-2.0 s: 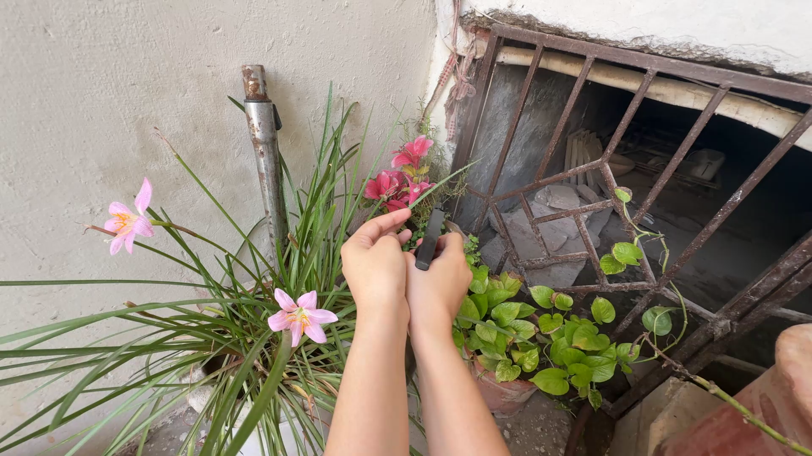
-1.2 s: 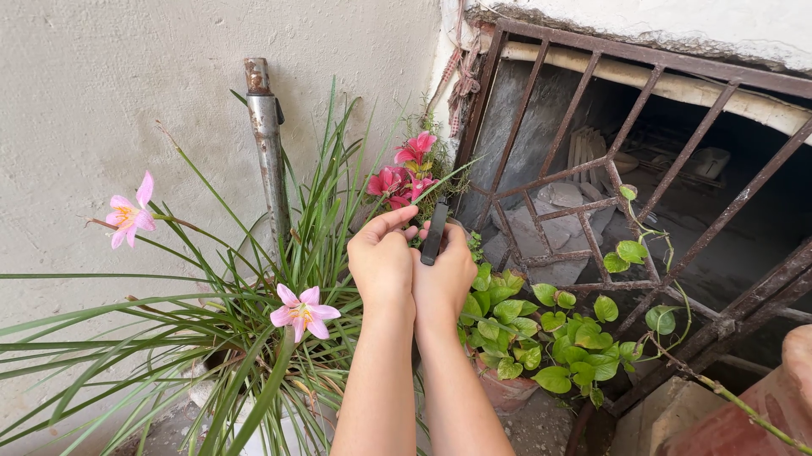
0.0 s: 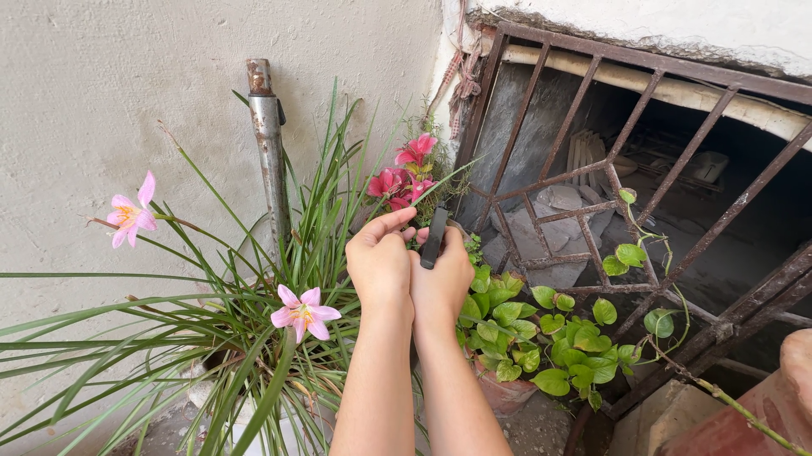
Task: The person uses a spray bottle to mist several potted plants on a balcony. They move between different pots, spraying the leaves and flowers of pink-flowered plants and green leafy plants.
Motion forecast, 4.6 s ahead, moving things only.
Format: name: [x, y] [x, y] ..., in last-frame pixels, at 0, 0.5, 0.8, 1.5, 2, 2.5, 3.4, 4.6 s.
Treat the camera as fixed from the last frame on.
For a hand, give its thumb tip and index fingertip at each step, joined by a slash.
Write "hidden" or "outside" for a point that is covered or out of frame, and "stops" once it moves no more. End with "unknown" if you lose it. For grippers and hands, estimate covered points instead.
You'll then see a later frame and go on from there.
dark spray bottle with black trigger head: [431, 251] [429, 253] [428, 254] [428, 253] [428, 254] [428, 255] [426, 256] [379, 347]
left hand: [398, 240]/[409, 209] [398, 244]/[409, 212] [398, 247]/[409, 214] [397, 241]/[407, 213] [397, 241]/[409, 214] [397, 244]/[409, 214] [390, 241]/[401, 213] [332, 262]/[328, 238]
right hand: [412, 250]/[427, 235] [411, 253]/[428, 234] [411, 250]/[424, 236] [411, 252]/[429, 233] [408, 252]/[428, 234] [410, 251]/[427, 236] [408, 254]/[425, 232] [365, 290]/[373, 271]

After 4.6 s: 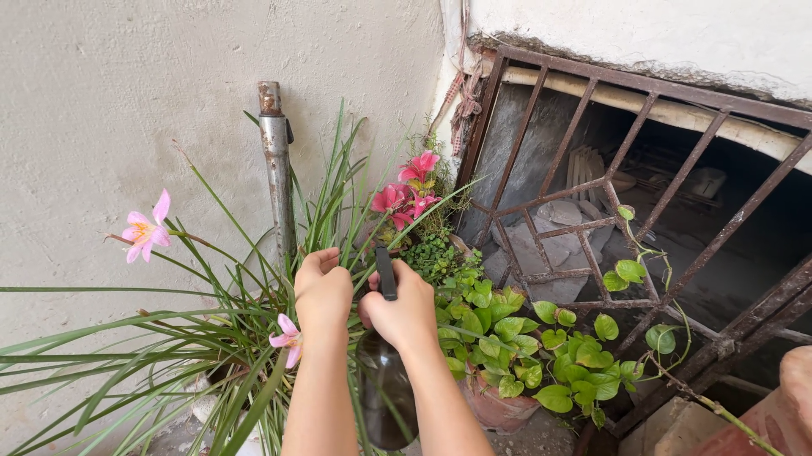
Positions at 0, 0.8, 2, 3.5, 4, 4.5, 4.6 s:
dark spray bottle with black trigger head: [384, 361] [388, 341] [406, 330] [398, 339] stops
left hand: [337, 275]/[333, 251] [354, 261]/[353, 241] [381, 231]/[386, 218] [383, 240]/[389, 224] [388, 236]/[391, 222] stops
right hand: [371, 303]/[378, 284] [382, 289]/[396, 262] [418, 276]/[432, 272] [410, 275]/[425, 265] [411, 272]/[438, 251] [409, 270]/[419, 262] [411, 270]/[422, 260]

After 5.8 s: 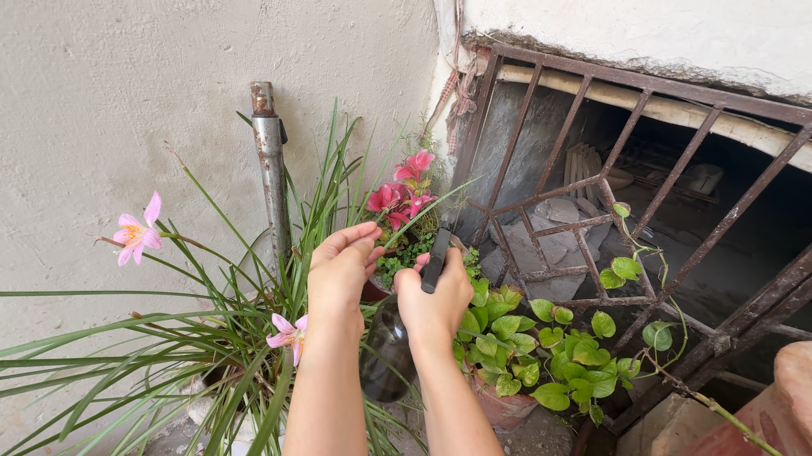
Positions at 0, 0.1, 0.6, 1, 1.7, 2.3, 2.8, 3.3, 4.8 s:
dark spray bottle with black trigger head: [391, 332] [391, 333] [392, 333] [393, 331] [392, 331] [393, 335] [390, 330] [393, 329] [398, 351]
left hand: [369, 240]/[373, 224] [369, 240]/[374, 225] [368, 240]/[373, 225] [365, 240]/[369, 223] [370, 236]/[371, 223] [369, 239]/[373, 223] [370, 237]/[371, 223] [362, 248]/[374, 222] [345, 248]/[351, 230]
right hand: [408, 274]/[425, 266] [408, 274]/[424, 268] [404, 273]/[424, 259] [406, 274]/[423, 263] [405, 270]/[430, 248] [403, 277]/[418, 271] [399, 274]/[418, 251] [401, 271]/[423, 248] [377, 295]/[393, 260]

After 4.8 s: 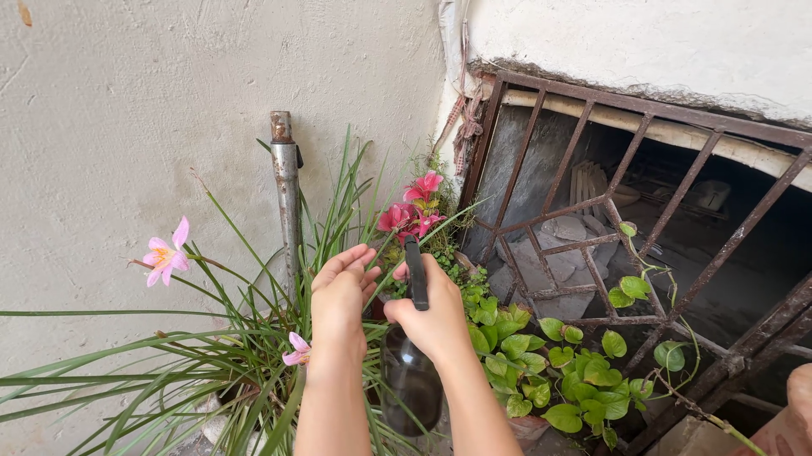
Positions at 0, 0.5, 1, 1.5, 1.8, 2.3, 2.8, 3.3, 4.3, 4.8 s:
dark spray bottle with black trigger head: [409, 361] [431, 349] [429, 348] [425, 348] [424, 346] [423, 349] [455, 287] [459, 278] [427, 308] [423, 317]
left hand: [360, 264]/[365, 247] [430, 254]/[440, 244] [427, 250]/[435, 240] [406, 257]/[404, 246] [409, 258]/[409, 250] [419, 258]/[419, 248] [439, 288]/[435, 224] [472, 319]/[454, 233] [449, 238]/[401, 201] [451, 246]/[398, 214]
right hand: [389, 307]/[404, 275] [432, 279]/[441, 279] [435, 279]/[449, 271] [432, 285]/[448, 268] [431, 283]/[440, 281] [431, 284]/[445, 265] [469, 241]/[507, 227] [471, 233]/[517, 219] [427, 244]/[447, 229] [423, 250]/[424, 255]

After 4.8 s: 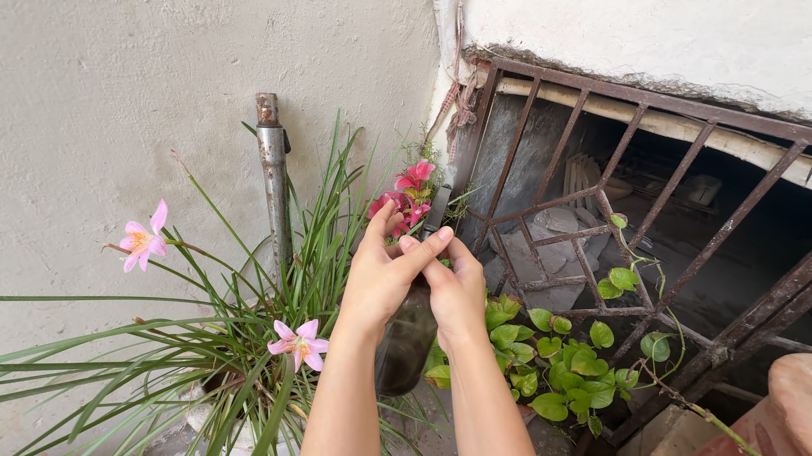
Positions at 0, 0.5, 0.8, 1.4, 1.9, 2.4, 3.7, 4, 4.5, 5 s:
left hand: [441, 236]/[387, 202] [429, 224]/[397, 209] [432, 213]/[405, 206] [430, 209]/[425, 215] [444, 215]/[433, 221] [421, 212]/[431, 213] [420, 210]/[424, 209] [419, 211]/[426, 213] [416, 208]/[430, 218] [415, 209]/[429, 221]
right hand: [412, 240]/[413, 245] [422, 242]/[427, 227] [424, 244]/[427, 227] [424, 243]/[436, 229] [425, 241]/[431, 229] [425, 234]/[431, 220] [416, 233]/[428, 230] [417, 234]/[430, 226] stops

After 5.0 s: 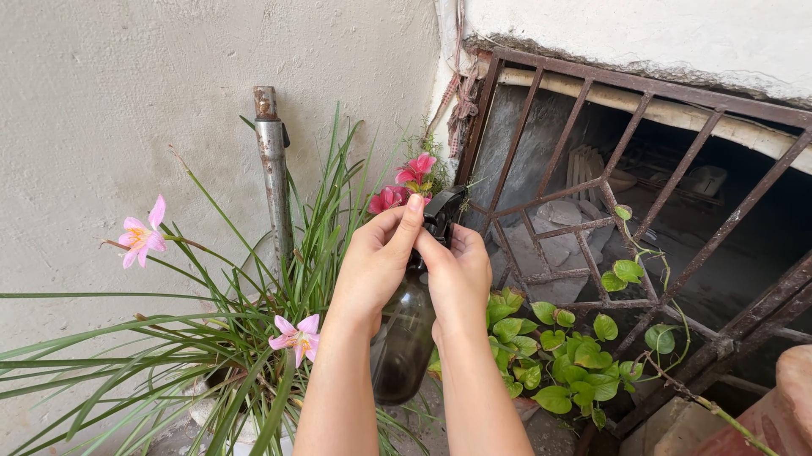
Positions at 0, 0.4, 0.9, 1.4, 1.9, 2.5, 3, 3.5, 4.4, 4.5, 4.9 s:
dark spray bottle with black trigger head: [407, 310] [407, 313] [410, 313] [408, 314] [454, 259] [462, 259] [457, 256] [475, 253] [459, 252] stops
left hand: [415, 203]/[430, 215] [413, 204]/[433, 225] [426, 210]/[441, 231] [425, 213]/[439, 232] [438, 219]/[443, 240] [452, 232]/[444, 228] [444, 230]/[445, 229] [496, 285]/[446, 224] [437, 221]/[453, 227] stops
right hand: [418, 225]/[435, 220] [420, 225]/[434, 221] [426, 228]/[437, 231] [426, 231]/[440, 235] [441, 238]/[462, 259] [435, 238]/[464, 254] [435, 241]/[458, 255] [454, 234]/[453, 246] [437, 235]/[470, 256] [439, 236]/[469, 257] [436, 237]/[456, 258]

